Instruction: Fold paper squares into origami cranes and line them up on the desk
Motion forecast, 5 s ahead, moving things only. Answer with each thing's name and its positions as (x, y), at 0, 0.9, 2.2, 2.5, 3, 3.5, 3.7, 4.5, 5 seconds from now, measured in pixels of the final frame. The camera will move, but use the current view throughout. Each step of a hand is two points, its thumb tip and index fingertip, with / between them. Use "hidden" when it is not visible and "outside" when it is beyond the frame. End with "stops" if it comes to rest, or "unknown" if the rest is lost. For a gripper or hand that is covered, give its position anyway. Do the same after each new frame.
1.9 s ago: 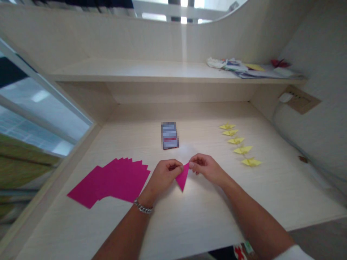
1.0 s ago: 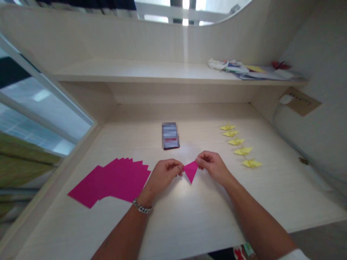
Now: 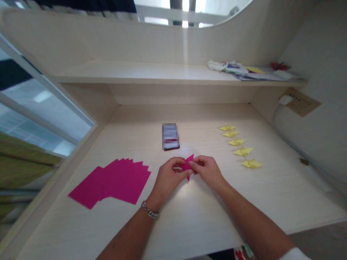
left hand: (190, 171)/(186, 164) (189, 170)/(188, 166) (186, 165)/(186, 164) (187, 166)/(187, 164) (186, 164)/(183, 161) (182, 161)/(178, 154) (190, 169)/(188, 162) (191, 170)/(187, 163) (186, 160)/(188, 165)
right hand: (189, 163)/(190, 166) (188, 166)/(187, 163) (190, 168)/(187, 164) (190, 170)/(188, 166) (189, 168)/(188, 162) (190, 162)/(195, 152) (192, 161)/(195, 151) (191, 162)/(190, 154) (191, 160)/(190, 156)

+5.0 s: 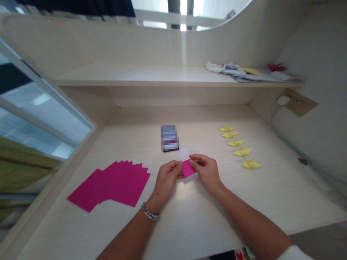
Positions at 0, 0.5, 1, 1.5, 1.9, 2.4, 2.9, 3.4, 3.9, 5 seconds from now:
folded pink origami paper: (188, 169) (186, 162) (186, 158) (183, 158) (187, 163) (187, 169) (186, 173) (186, 175) (184, 175) (187, 176)
left hand: (185, 162)/(187, 166) (190, 170)/(187, 169) (190, 165)/(187, 162) (187, 165)/(184, 163) (176, 159)/(177, 162) (186, 167)/(183, 166) (184, 169)/(184, 167) (184, 171)/(184, 169) stops
right hand: (190, 162)/(189, 157) (189, 162)/(191, 153) (189, 165)/(192, 159) (193, 159)/(193, 157) (190, 164)/(192, 167) (190, 163)/(191, 166) (188, 166)/(187, 168) (187, 172)/(185, 168) (188, 172)/(185, 166) (188, 173)/(185, 171)

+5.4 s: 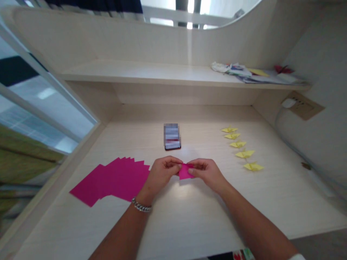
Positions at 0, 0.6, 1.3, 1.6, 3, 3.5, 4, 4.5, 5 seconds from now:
right hand: (189, 172)/(187, 166) (192, 173)/(188, 166) (190, 171)/(187, 170) (190, 169)/(187, 167) (188, 171)/(188, 171) (188, 170)/(187, 169) (187, 171)/(186, 170) (188, 172)/(188, 174) (188, 170)/(189, 173)

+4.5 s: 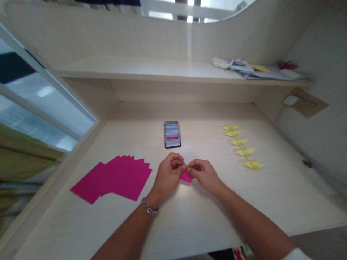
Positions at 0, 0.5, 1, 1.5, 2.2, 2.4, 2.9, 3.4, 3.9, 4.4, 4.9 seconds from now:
folded pink origami paper: (186, 175) (186, 172) (183, 169) (186, 174) (182, 165) (187, 169) (190, 171) (183, 158) (188, 166) (188, 169) (190, 169)
left hand: (186, 167)/(183, 162) (187, 166)/(183, 159) (184, 162)/(177, 157) (186, 165)/(183, 162) (179, 158)/(175, 153) (185, 167)/(187, 167) (177, 168)/(179, 172) (189, 163)/(188, 165) (191, 168)/(190, 167) stops
right hand: (188, 170)/(188, 173) (188, 169)/(189, 172) (187, 168)/(188, 172) (188, 168)/(188, 170) (189, 163)/(189, 166) (191, 165)/(191, 169) (196, 166)/(196, 169) (190, 162)/(189, 166) (193, 162)/(194, 162) (192, 168)/(192, 165) (195, 165)/(194, 161)

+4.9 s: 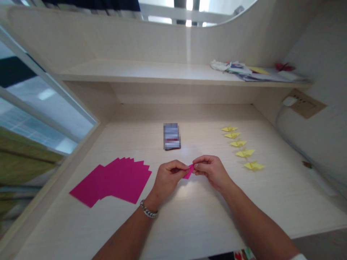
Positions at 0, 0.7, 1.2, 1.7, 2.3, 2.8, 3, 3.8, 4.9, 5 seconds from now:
left hand: (189, 171)/(189, 170) (189, 172)/(190, 172) (190, 173)/(191, 174) (187, 171)/(189, 165) (188, 168)/(189, 167) (190, 170)/(188, 166) (189, 169)/(186, 166) (187, 167)/(187, 169) (179, 167)/(181, 168) (186, 168)/(188, 166)
right hand: (194, 167)/(193, 163) (195, 166)/(193, 164) (191, 168)/(189, 170) (192, 169)/(191, 169) (191, 169)/(189, 170) (191, 170)/(190, 171) (191, 169)/(192, 163) (192, 163)/(192, 165) (201, 162)/(201, 166) (197, 165)/(197, 169)

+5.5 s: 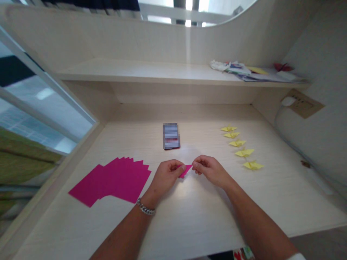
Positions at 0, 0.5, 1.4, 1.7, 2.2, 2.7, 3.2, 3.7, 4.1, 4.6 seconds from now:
folded pink origami paper: (185, 170) (187, 176) (192, 166) (190, 165) (185, 160) (188, 160) (189, 163) (189, 163) (186, 162) (183, 164)
left hand: (187, 166)/(187, 172) (188, 173)/(189, 177) (186, 170)/(188, 164) (188, 167)/(190, 161) (185, 161)/(185, 161) (185, 162)/(185, 164) (188, 163)/(188, 164) (185, 162)/(187, 162) (185, 165)/(185, 161) (182, 168)/(182, 161)
right hand: (195, 165)/(193, 167) (193, 173)/(191, 175) (197, 159)/(198, 163) (194, 158)/(193, 162) (189, 164)/(190, 154) (194, 157)/(193, 158) (194, 160)/(191, 161) (195, 161)/(190, 157) (192, 163)/(190, 159) (183, 171)/(182, 161)

